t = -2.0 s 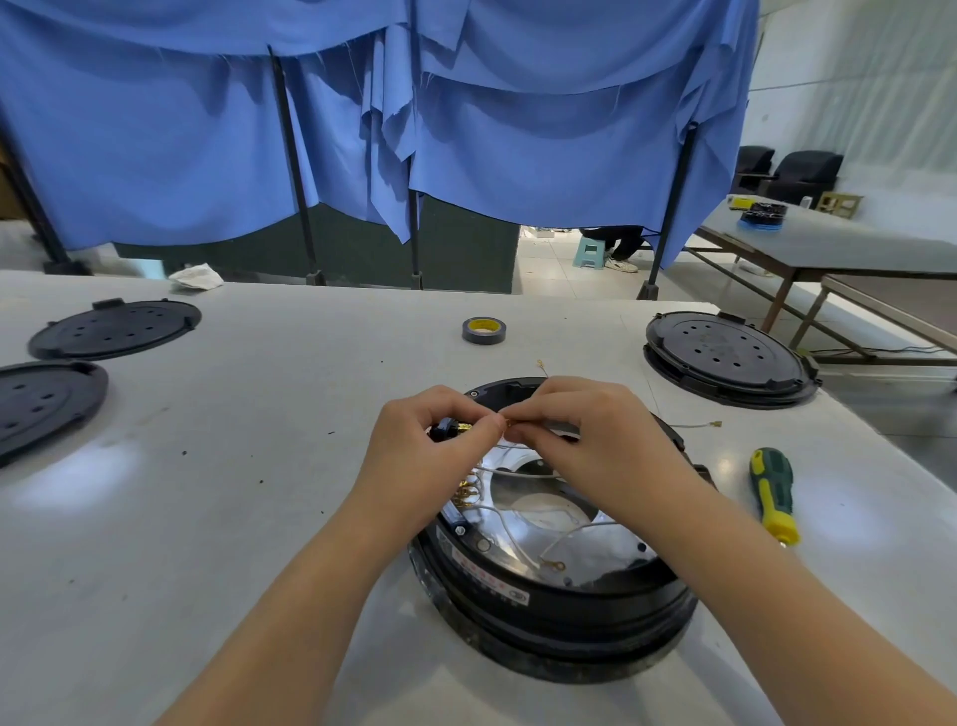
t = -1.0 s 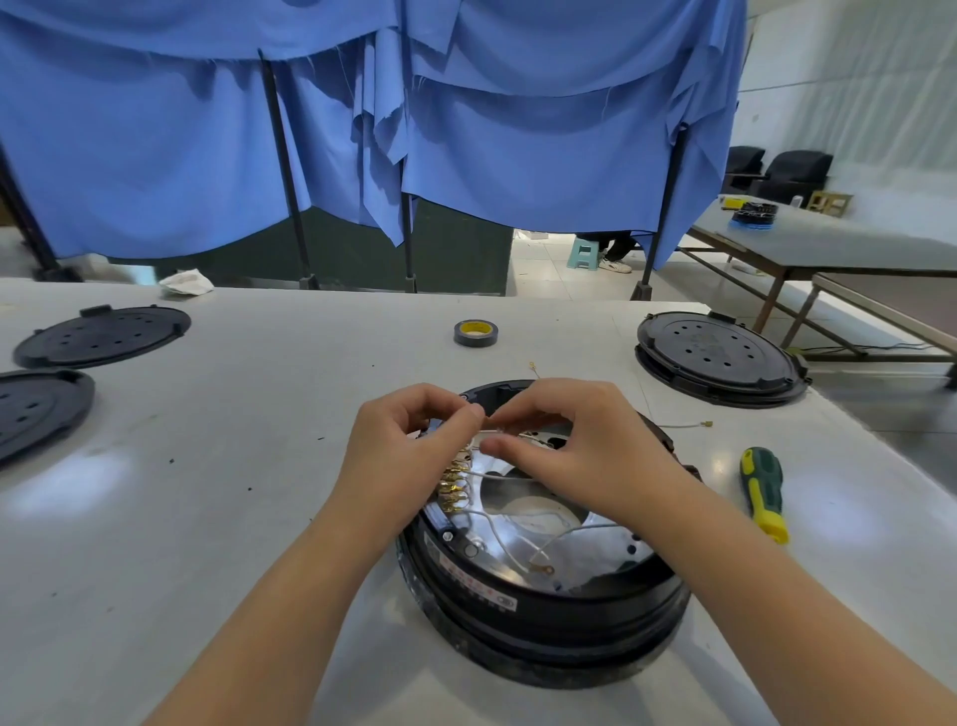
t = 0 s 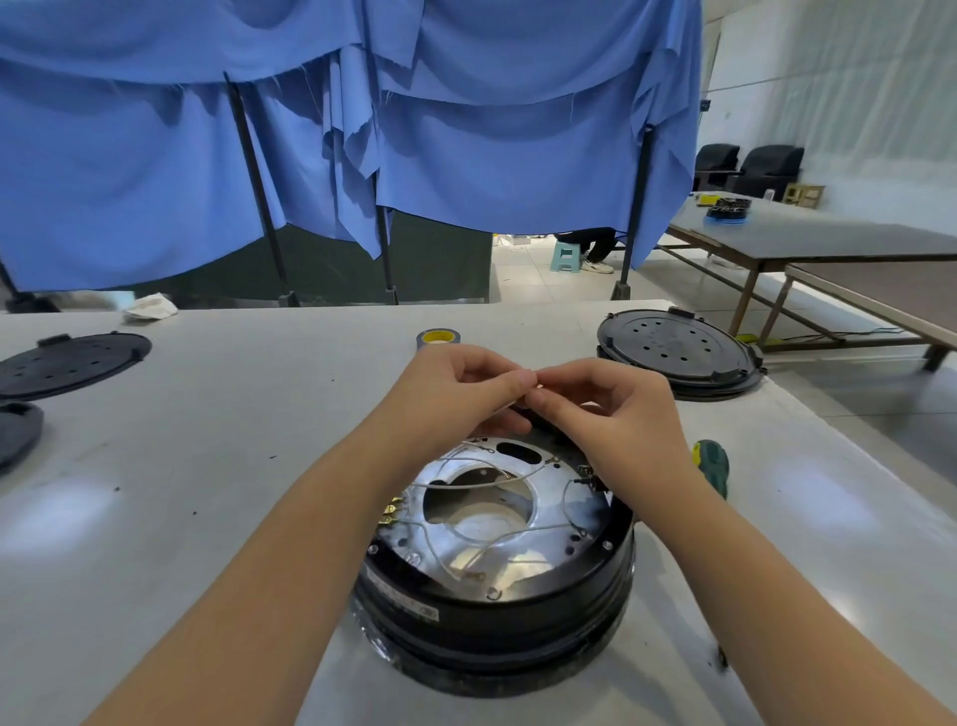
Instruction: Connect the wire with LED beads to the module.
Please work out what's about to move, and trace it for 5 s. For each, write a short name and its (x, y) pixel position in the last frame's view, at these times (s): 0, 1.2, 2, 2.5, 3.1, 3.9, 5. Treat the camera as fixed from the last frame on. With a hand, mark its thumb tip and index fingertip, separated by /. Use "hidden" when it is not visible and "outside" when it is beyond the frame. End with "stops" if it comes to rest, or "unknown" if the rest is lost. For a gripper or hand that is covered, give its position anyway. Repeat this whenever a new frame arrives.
round black appliance housing with metal plate: (493, 539) (476, 533) (477, 532) (476, 531) (476, 532) (477, 531) (490, 531)
white wire with brass terminals: (529, 392) (541, 461) (546, 464) (547, 468) (567, 475) (552, 470) (538, 471)
left hand: (531, 376)/(534, 383) (559, 461)/(569, 467) (569, 465)/(583, 472) (572, 463)/(577, 479) (566, 463)/(566, 477) (568, 460)/(578, 469) (453, 412)/(467, 398)
right hand: (526, 394)/(526, 381) (568, 383)/(550, 404) (584, 369)/(555, 404) (586, 369)/(556, 405) (580, 372)/(557, 407) (583, 373)/(560, 405) (607, 414)/(602, 418)

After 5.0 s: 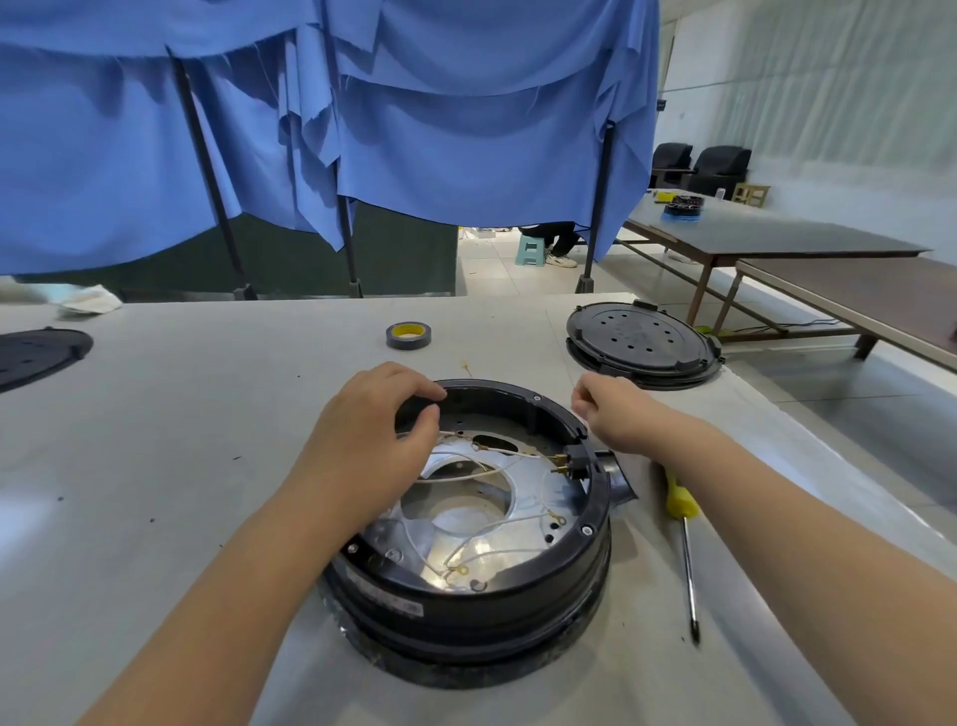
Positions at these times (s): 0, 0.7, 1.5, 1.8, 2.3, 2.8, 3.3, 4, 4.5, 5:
round black appliance housing with metal plate: (470, 524) (453, 535) (453, 535) (453, 535) (453, 535) (467, 531) (464, 524) stops
white wire with brass terminals: hidden (493, 349) (458, 383) (442, 390) (388, 418) (473, 373) (540, 436) (528, 465) stops
left hand: (430, 406)/(443, 391) (455, 434)/(456, 406) (403, 401)/(404, 388) (369, 389)/(382, 391) (353, 386)/(363, 384) (483, 367)/(502, 365) (548, 427)/(559, 436) (546, 454)/(566, 455) (544, 454)/(566, 457) (537, 449)/(561, 458)
right hand: (579, 405)/(574, 409) (495, 314)/(477, 303) (473, 375)/(469, 376) (491, 369)/(490, 354) (419, 435)/(426, 431) (544, 394)/(528, 384) (561, 402)/(542, 391) stops

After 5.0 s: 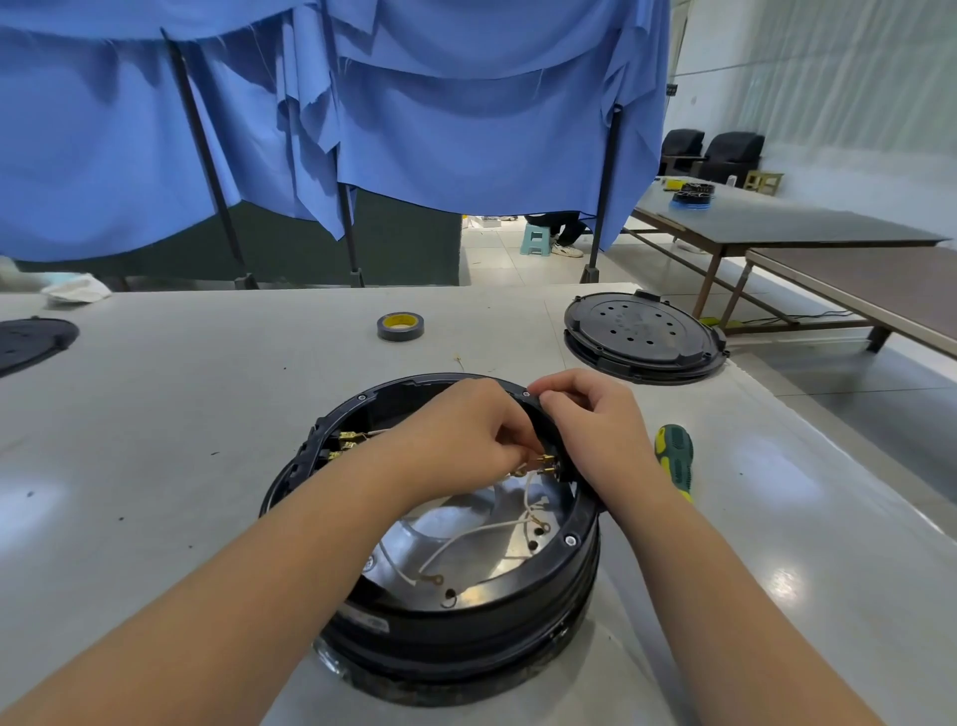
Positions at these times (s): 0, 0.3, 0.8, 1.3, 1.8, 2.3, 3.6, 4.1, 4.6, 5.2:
round black appliance housing with metal plate: (440, 530) (440, 529) (442, 528) (440, 528) (444, 533) (441, 528) (459, 519) (445, 527) (425, 534) (425, 534)
white wire with brass terminals: (520, 467) (521, 468) (520, 466) (523, 468) (485, 467) stops
thin wire with LED bead and brass terminal: (459, 364) (459, 364) (459, 364) (459, 364) (459, 364) (459, 364) (447, 361) (433, 338) (409, 355) (388, 412)
left hand: (524, 448)/(550, 458) (524, 448)/(551, 462) (524, 450)/(548, 462) (532, 453)/(564, 457) (519, 400)/(519, 426) (370, 404)/(391, 392) (369, 384)/(380, 401) (399, 381)/(404, 351) (399, 388)/(398, 343) (394, 428)/(392, 407)
right hand: (549, 399)/(526, 391) (547, 399)/(525, 391) (543, 398)/(522, 391) (545, 401)/(523, 393) (540, 400)/(521, 394) (540, 397)/(517, 392) (477, 368)/(483, 363) (445, 365)/(440, 351) (415, 356)/(396, 352) (401, 399)/(382, 373)

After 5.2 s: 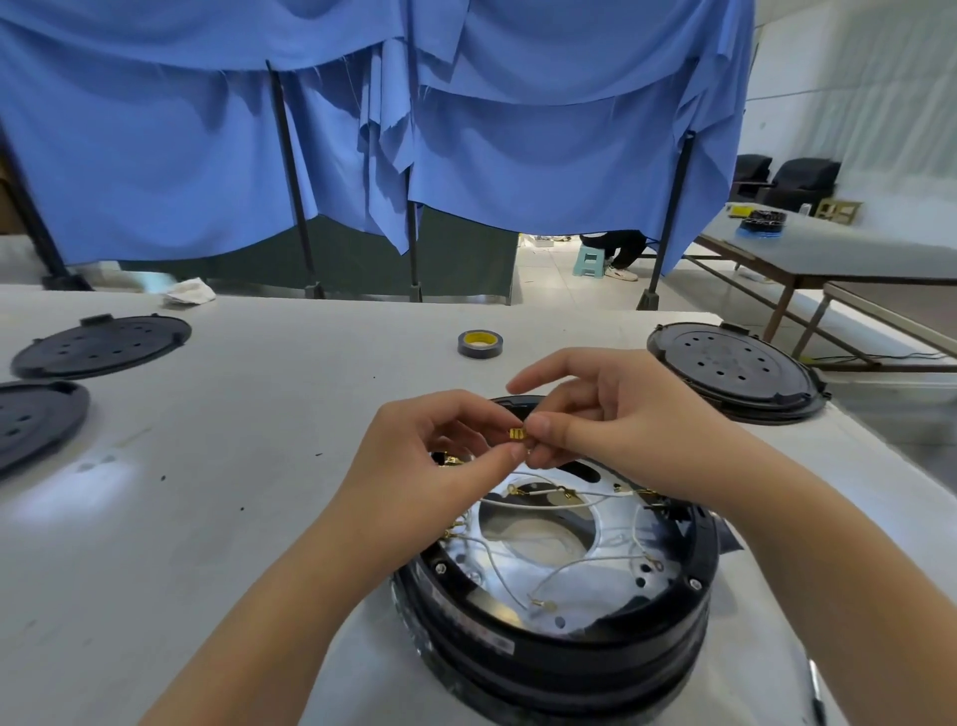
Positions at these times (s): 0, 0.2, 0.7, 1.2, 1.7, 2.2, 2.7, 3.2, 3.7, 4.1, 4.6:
thin wire with LED bead and brass terminal: (519, 434) (517, 435) (493, 443) (464, 515) (463, 512) (463, 513) (455, 516) (448, 515) stops
left hand: (523, 449)/(526, 429) (524, 443)/(522, 426) (503, 447)/(497, 431) (450, 439)/(432, 442) (450, 435)/(440, 441) (453, 434)/(440, 449) (452, 434)/(440, 445) (452, 436)/(439, 444) (453, 433)/(436, 444) (453, 437)/(438, 454) (454, 436)/(438, 460)
right hand: (529, 422)/(511, 394) (525, 424)/(507, 409) (491, 451)/(491, 451) (464, 512)/(464, 524) (464, 511)/(465, 521) (466, 513)/(465, 522) (452, 514)/(460, 521) (443, 512)/(442, 513) (440, 511)/(436, 513) stops

